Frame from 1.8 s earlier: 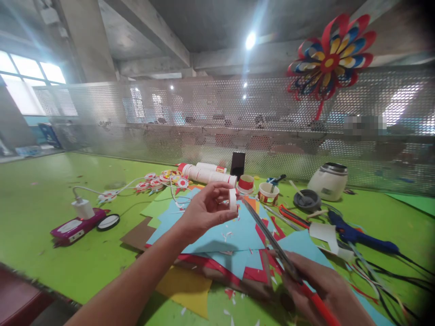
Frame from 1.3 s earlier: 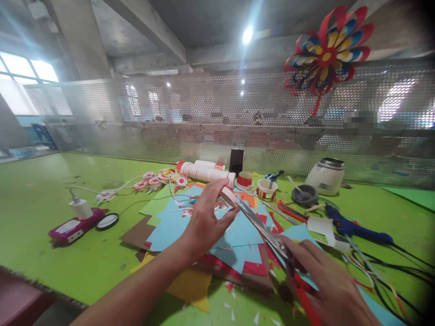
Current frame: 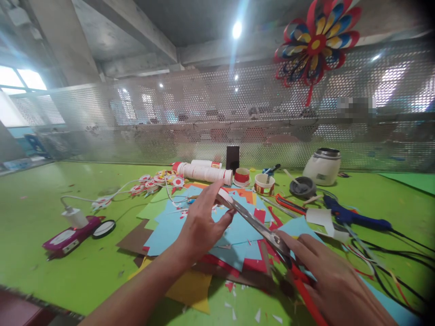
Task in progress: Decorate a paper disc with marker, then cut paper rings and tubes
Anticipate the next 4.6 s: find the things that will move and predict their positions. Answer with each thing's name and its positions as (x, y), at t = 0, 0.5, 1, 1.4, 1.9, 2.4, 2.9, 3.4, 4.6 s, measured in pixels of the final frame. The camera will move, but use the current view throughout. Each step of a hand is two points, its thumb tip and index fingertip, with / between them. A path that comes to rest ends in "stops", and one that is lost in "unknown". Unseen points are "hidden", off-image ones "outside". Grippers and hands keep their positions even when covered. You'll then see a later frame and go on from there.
large scissors with red and yellow handles: (283, 251) (283, 251) (284, 251) (284, 251) (285, 251) (285, 250) (284, 249) (286, 251) (294, 251)
left hand: (230, 209)/(225, 182) (231, 210)/(226, 182) (234, 210)/(228, 181) (235, 213)/(228, 182) (236, 212)/(228, 182) (236, 212)/(228, 182) (235, 212)/(229, 182) (234, 214)/(229, 183) (238, 210)/(228, 192)
right hand: (290, 260)/(274, 235) (295, 263)/(275, 234) (295, 262)/(276, 236) (297, 263)/(276, 235) (294, 266)/(277, 237) (297, 262)/(279, 235) (294, 262)/(277, 234) (297, 262)/(280, 239) (287, 248)/(273, 233)

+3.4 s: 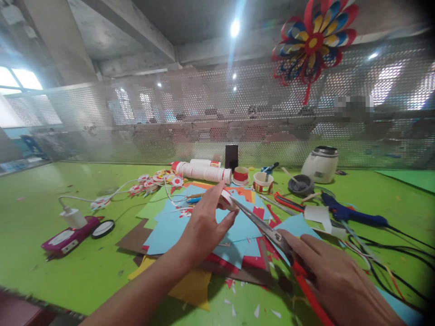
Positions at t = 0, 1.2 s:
left hand: (233, 212)/(227, 182) (237, 208)/(226, 191)
right hand: (295, 258)/(278, 236) (285, 245)/(271, 230)

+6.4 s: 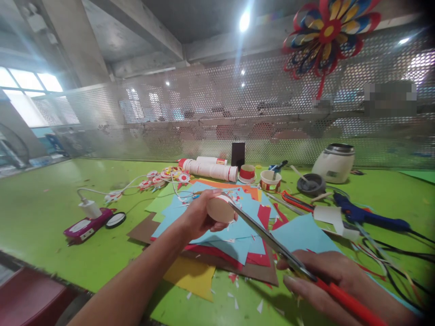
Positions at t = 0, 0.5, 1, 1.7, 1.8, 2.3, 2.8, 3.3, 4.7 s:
white paper cup base: (221, 209) (218, 203) (203, 208) (200, 209) (201, 209) (228, 197) (233, 200) (238, 202) (304, 258)
large scissors with red and yellow handles: hidden (297, 280) (287, 261) (279, 244) (279, 243) (287, 235) (297, 237) (315, 238) (321, 249)
left hand: (221, 190)/(230, 210) (217, 187)/(232, 210) (206, 185)/(218, 223) (198, 178)/(213, 229) (199, 179)/(215, 227) (222, 184)/(238, 194) (227, 190)/(238, 193) (245, 217)/(244, 189) (310, 284)/(318, 235)

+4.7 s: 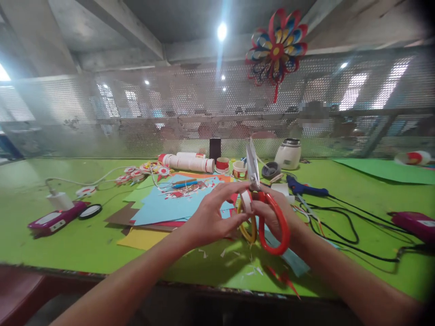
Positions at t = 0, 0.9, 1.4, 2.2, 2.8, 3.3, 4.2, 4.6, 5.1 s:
white paper cup base: (245, 202) (238, 211) (218, 186) (199, 173) (200, 171) (201, 170) (200, 171) (201, 174) (202, 176)
large scissors with red and yellow handles: (260, 199) (246, 204) (258, 194) (242, 220) (246, 218) stops
left hand: (249, 218)/(254, 185) (236, 202)/(247, 202) (212, 183)/(222, 173) (193, 173)/(202, 161) (195, 173)/(204, 161) (194, 174)/(204, 163) (194, 171)/(206, 163) (193, 170)/(208, 166) (199, 176)/(208, 167)
right hand: (249, 205)/(243, 194) (243, 209)/(240, 182) (246, 197)/(243, 184) (237, 225)/(232, 225) (243, 227)/(230, 217) (241, 221)/(230, 210) (244, 225)/(232, 211) (244, 221)/(234, 217) (242, 222)/(232, 214)

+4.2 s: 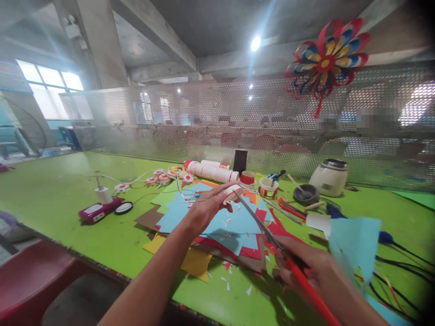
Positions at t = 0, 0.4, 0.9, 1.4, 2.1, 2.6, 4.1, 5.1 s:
right hand: (280, 266)/(262, 242) (278, 259)/(264, 249) (276, 260)/(262, 245) (280, 269)/(267, 264) (276, 267)/(264, 263) (274, 263)/(264, 265) (278, 268)/(260, 249) (282, 267)/(278, 275)

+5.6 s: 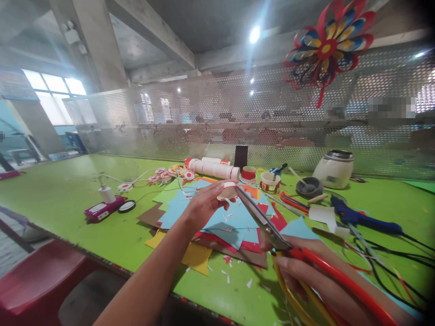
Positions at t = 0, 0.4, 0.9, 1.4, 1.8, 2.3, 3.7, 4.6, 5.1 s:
left hand: (224, 186)/(236, 186) (224, 186)/(237, 188) (224, 187)/(237, 185) (227, 188)/(237, 189) (227, 188)/(238, 191) (228, 189)/(238, 188) (235, 202)/(233, 177) stops

